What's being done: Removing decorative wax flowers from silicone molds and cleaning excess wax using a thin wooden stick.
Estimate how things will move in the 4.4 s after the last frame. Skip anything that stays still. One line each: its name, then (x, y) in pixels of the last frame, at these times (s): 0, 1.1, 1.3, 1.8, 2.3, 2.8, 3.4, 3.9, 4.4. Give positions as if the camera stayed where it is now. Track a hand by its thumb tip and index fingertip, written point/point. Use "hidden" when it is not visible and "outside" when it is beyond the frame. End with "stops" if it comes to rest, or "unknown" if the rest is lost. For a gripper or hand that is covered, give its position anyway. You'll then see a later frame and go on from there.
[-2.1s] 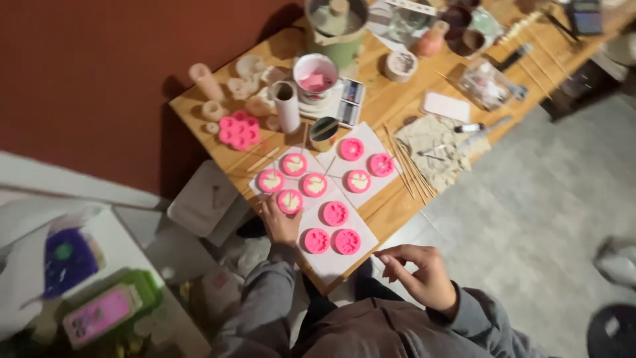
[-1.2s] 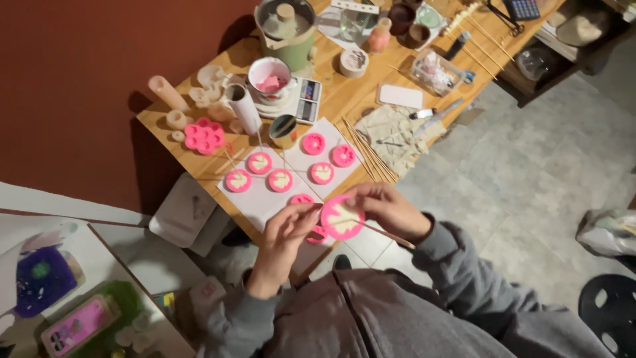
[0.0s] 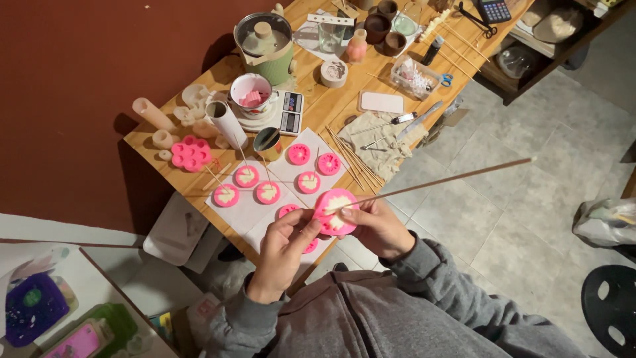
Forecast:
round pink silicone mold: (337, 212) (329, 213) (330, 219) (328, 217) (318, 202) (322, 209) (316, 190) (319, 204) (320, 205)
cream wax flower on a stick: (337, 210) (328, 213) (330, 217) (326, 216) (318, 202) (321, 210) (317, 189) (318, 206) (319, 206)
left hand: (323, 218)/(325, 220) (303, 211)/(311, 216) (313, 212)/(312, 216) (298, 203)/(312, 213) (296, 200)/(301, 202) (297, 195)/(307, 208) (297, 193)/(303, 204) (293, 188)/(305, 204) (299, 189)/(309, 199)
right hand: (336, 212)/(338, 214) (329, 208)/(327, 206) (327, 223)/(329, 211) (328, 220)/(322, 198) (320, 215)/(317, 189) (328, 221)/(318, 193) (324, 202)/(319, 174) (327, 218)/(318, 183) (328, 217)/(315, 185)

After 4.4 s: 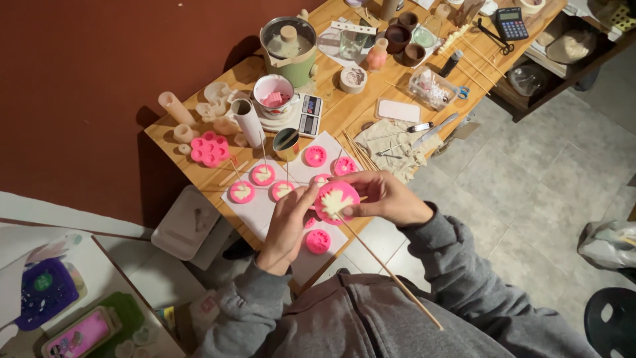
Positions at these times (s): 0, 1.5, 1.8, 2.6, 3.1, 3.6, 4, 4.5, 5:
round pink silicone mold: (337, 202) (326, 191) (332, 190) (335, 190) (332, 192) (332, 193) (331, 189) (329, 190) (326, 190)
cream wax flower on a stick: (336, 203) (328, 193) (332, 192) (339, 195) (340, 197) (339, 199) (335, 196) (337, 197) (333, 201)
left hand: (318, 184)/(326, 195) (318, 187)/(312, 179) (322, 191)/(310, 179) (321, 188)/(317, 185) (316, 191)/(316, 192) (316, 196)/(320, 191) (316, 198)/(317, 191) (317, 201)/(318, 196) (315, 197)/(316, 198)
right hand: (344, 215)/(332, 182) (346, 195)/(353, 174) (327, 216)/(346, 181) (327, 214)/(357, 175) (330, 215)/(356, 176) (324, 217)/(357, 174) (321, 213)/(360, 169) (322, 212)/(358, 174) (322, 218)/(354, 179)

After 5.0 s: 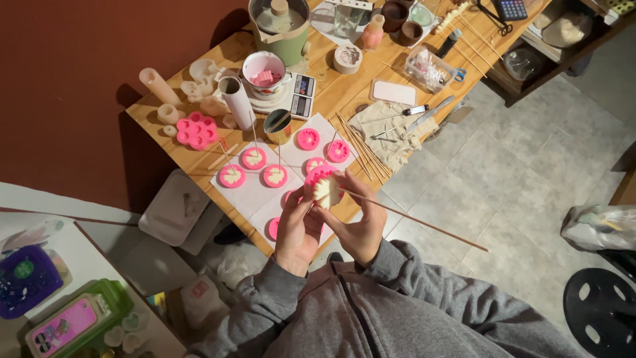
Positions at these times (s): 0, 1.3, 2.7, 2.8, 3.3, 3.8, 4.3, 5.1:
round pink silicone mold: (320, 183) (256, 204) stops
cream wax flower on a stick: (326, 192) (447, 202) (594, 78) (598, 64) (601, 12) outside outside outside
left hand: (308, 187)/(308, 189) (435, 229)/(423, 166) (619, 84)/(621, 29) (628, 67)/(623, 15) outside (535, 48)/(516, 20) (529, 45)/(515, 21) (534, 37)/(530, 33)
right hand: (315, 210)/(349, 170) (490, 201)/(426, 185) (582, 91)/(591, 82) (586, 78)/(595, 67) (606, 15)/(607, 5) outside (505, 4)/(508, 3) outside

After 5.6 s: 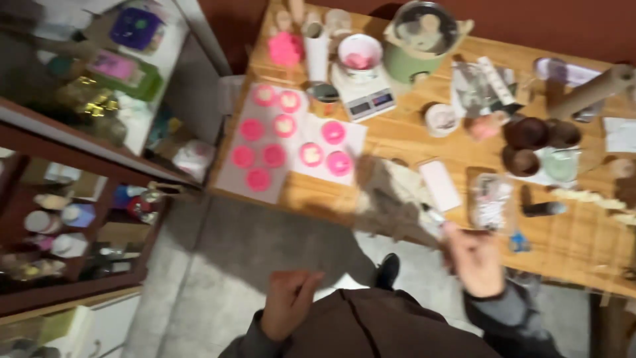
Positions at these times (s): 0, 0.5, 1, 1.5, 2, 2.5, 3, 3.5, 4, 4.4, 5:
round pink silicone mold: (263, 95) (263, 95) (263, 95) (268, 101) (230, 103) (242, 176) (245, 193) (248, 195) (258, 201) (265, 194) (264, 194)
cream wax flower on a stick: (263, 95) (263, 95) (263, 95) (264, 97) (224, 96) (235, 171) (237, 189) (241, 191) (251, 196) (260, 190) (257, 190)
left hand: (319, 276)/(306, 294) (163, 250)/(147, 266) (135, 142)/(148, 147) (264, 119)/(265, 86) (230, 118)/(220, 71) (219, 169)/(229, 165) (226, 181)/(231, 183) (226, 187)/(239, 186) (274, 166)/(260, 166) (257, 182)/(264, 180) (257, 168)/(259, 183)
right hand: (449, 231)/(447, 261) (216, 232)/(229, 244) (152, 170)/(162, 182) (210, 190)/(203, 201) (198, 168)/(227, 155) (227, 179)/(248, 168) (232, 198)/(257, 184) (235, 200)/(254, 187) (245, 201)/(268, 192) (250, 191)/(275, 189) (252, 191)/(272, 186)

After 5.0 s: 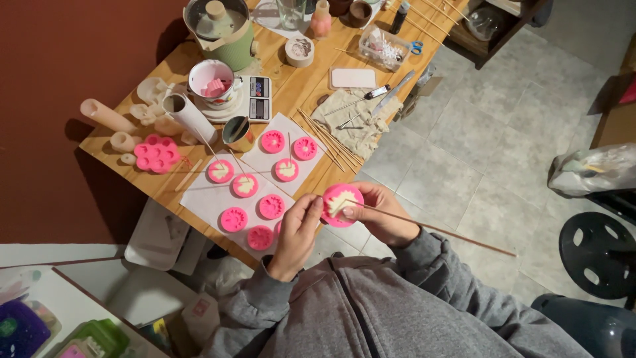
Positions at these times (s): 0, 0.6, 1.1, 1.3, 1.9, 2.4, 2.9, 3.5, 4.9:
round pink silicone mold: (342, 205) (339, 213) (339, 211) (335, 198) (337, 209) (334, 202) (339, 203) (337, 195) (338, 191)
cream wax flower on a stick: (342, 205) (338, 212) (339, 211) (335, 198) (337, 209) (334, 201) (338, 204) (336, 195) (338, 191)
left hand: (316, 199)/(329, 205) (328, 202)/(329, 210) (316, 198)/(325, 206) (319, 196)/(323, 203) (324, 197)/(313, 182) (311, 191)/(303, 183) (331, 195)/(310, 175) (316, 185)/(307, 179) (317, 190)/(305, 178)
right hand: (340, 212)/(337, 193) (338, 225)/(338, 198) (339, 216)/(334, 193) (333, 211)/(334, 190) (337, 221)/(334, 200) (337, 207)/(333, 189) (343, 205)/(338, 176) (346, 192)/(339, 169) (337, 200)/(340, 176)

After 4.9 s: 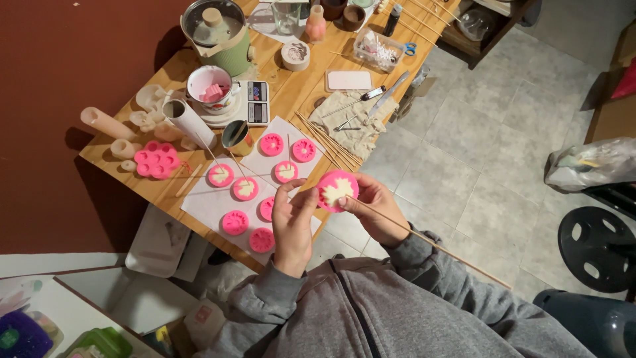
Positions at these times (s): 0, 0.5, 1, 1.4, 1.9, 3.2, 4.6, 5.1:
round pink silicone mold: (337, 191) (340, 197) (332, 190) (335, 194) (340, 196) (343, 206) (334, 192) (334, 192)
cream wax flower on a stick: (337, 191) (340, 198) (332, 191) (335, 195) (339, 196) (342, 207) (332, 194) (338, 195)
left hand: (316, 191)/(303, 179) (325, 194)/(309, 173) (311, 186)/(305, 181) (315, 184)/(306, 174) (329, 185)/(312, 173) (327, 190)/(317, 176) (319, 186)/(314, 178) (317, 186)/(315, 180)
right hand: (336, 200)/(338, 176) (338, 212)/(339, 179) (338, 203)/(338, 168) (343, 210)/(336, 177) (340, 204)/(338, 178) (349, 206)/(341, 184) (326, 211)/(348, 174) (322, 212)/(347, 173)

